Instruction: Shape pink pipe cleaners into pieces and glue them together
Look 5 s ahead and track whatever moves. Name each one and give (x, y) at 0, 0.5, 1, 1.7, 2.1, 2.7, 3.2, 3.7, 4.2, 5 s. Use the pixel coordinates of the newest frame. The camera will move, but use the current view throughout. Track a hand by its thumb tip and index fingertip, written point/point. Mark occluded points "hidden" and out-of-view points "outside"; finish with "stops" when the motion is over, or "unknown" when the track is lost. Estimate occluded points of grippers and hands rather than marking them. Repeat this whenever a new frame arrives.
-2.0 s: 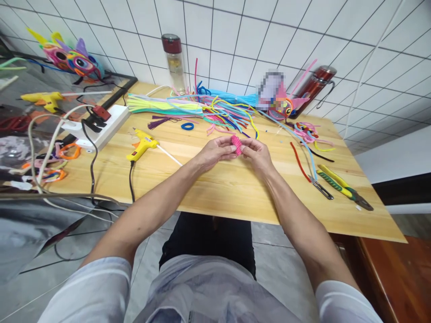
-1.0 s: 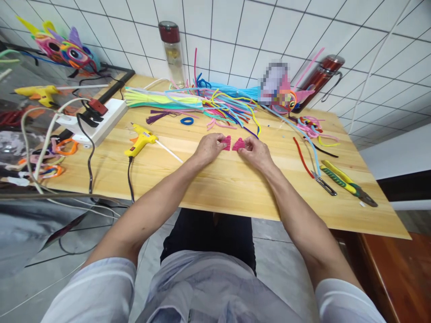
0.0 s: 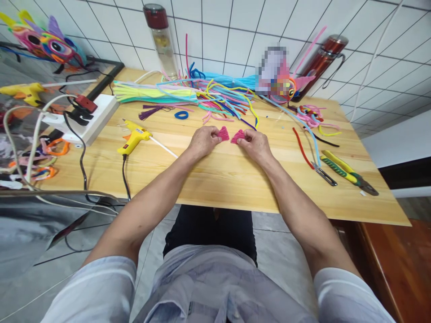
pink triangular pipe cleaner piece: (223, 135) (221, 130) (220, 129) (219, 127) stops
pink triangular pipe cleaner piece: (238, 136) (245, 130) (247, 130) (249, 130) (249, 130) (246, 129) (240, 130) (235, 136) (235, 138) (233, 144)
right hand: (237, 140)/(238, 142) (243, 134)/(242, 135) unknown

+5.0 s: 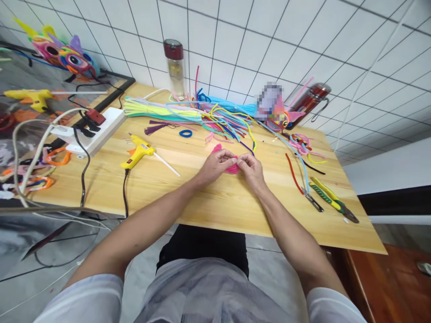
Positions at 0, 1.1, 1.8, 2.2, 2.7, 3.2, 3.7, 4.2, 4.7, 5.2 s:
pink triangular pipe cleaner piece: (232, 167) (239, 163) (237, 165) (237, 167) (237, 166) (238, 168) (240, 167) stops
left hand: (236, 160)/(234, 161) (246, 159)/(238, 157) (244, 158)/(237, 157) (245, 158)/(238, 160) (245, 158)/(237, 158) (246, 162)/(238, 161) (248, 163)/(240, 163) (247, 163)/(241, 165) (248, 163)/(242, 165) (249, 159)/(244, 167)
right hand: (236, 161)/(237, 164) (243, 155)/(240, 159) (241, 156)/(242, 160) (241, 158)/(242, 163) (242, 156)/(242, 161) (248, 152)/(245, 155) (244, 153)/(244, 160) (246, 153)/(245, 159) (245, 159)/(244, 160) (247, 157)/(247, 159)

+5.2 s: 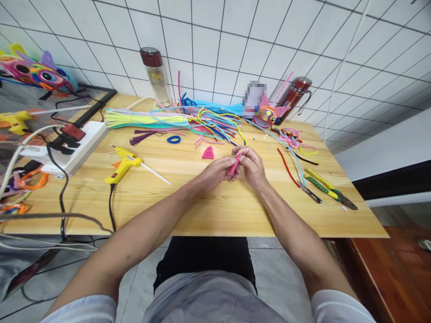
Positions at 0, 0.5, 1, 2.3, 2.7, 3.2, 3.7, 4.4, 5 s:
left hand: (238, 159)/(235, 167) (237, 161)/(232, 162) (234, 158)/(230, 160) (234, 158)/(231, 163) (236, 159)/(231, 160) (234, 159)/(230, 161) (233, 160)/(232, 162) (235, 161)/(231, 162) (235, 164)/(232, 166)

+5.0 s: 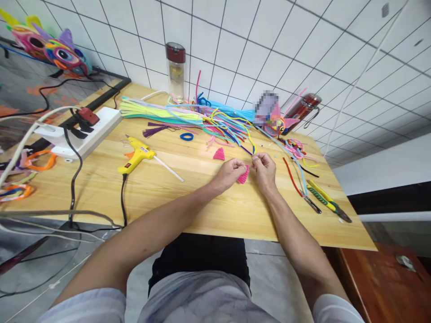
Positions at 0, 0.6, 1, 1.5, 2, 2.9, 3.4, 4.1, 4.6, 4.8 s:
right hand: (253, 157)/(253, 159) (252, 142)/(249, 141) (248, 141)/(246, 137) (246, 138)/(244, 137) (248, 135)/(247, 132) (245, 137)/(244, 138) (245, 134)/(243, 134) (243, 136)/(241, 137) (245, 135)/(244, 134) (242, 137)/(240, 136)

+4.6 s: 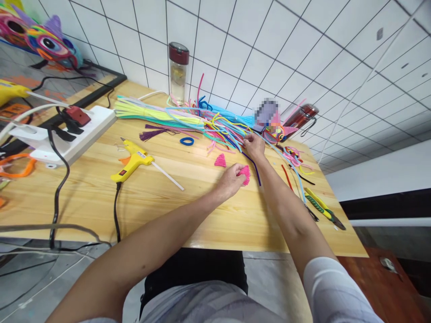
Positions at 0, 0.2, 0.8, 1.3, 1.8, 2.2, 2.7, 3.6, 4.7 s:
pink pipe cleaner: hidden hidden hidden hidden hidden hidden hidden (236, 142) (250, 135)
right hand: (245, 140)/(243, 139) (242, 142)/(239, 141) (241, 140)/(238, 137) (246, 139)/(243, 137) (243, 143)/(241, 143) (232, 140)/(231, 141) (224, 139)/(222, 141) (245, 145)/(245, 148) (259, 138)/(261, 141)

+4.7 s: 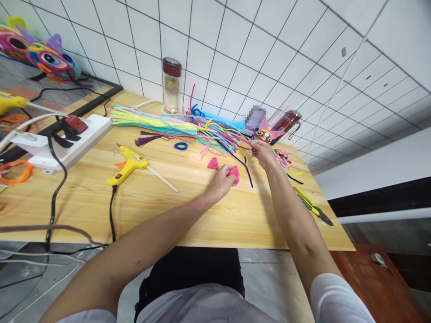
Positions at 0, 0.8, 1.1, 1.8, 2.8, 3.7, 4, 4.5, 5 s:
pink triangular pipe cleaner piece: (234, 175) (235, 175) (235, 176) (237, 179) (238, 179) (240, 180) stops
pink pipe cleaner: (241, 139) (255, 169) (253, 170) (247, 173) stops
left hand: (238, 175)/(237, 171) (240, 171)/(234, 168) (242, 169)/(235, 167) (242, 172)/(236, 172) (244, 178)/(238, 173) stops
right hand: (249, 141)/(251, 144) (269, 170)/(270, 172) (267, 171)/(267, 173) (241, 173)/(240, 174) (245, 176)/(244, 177) stops

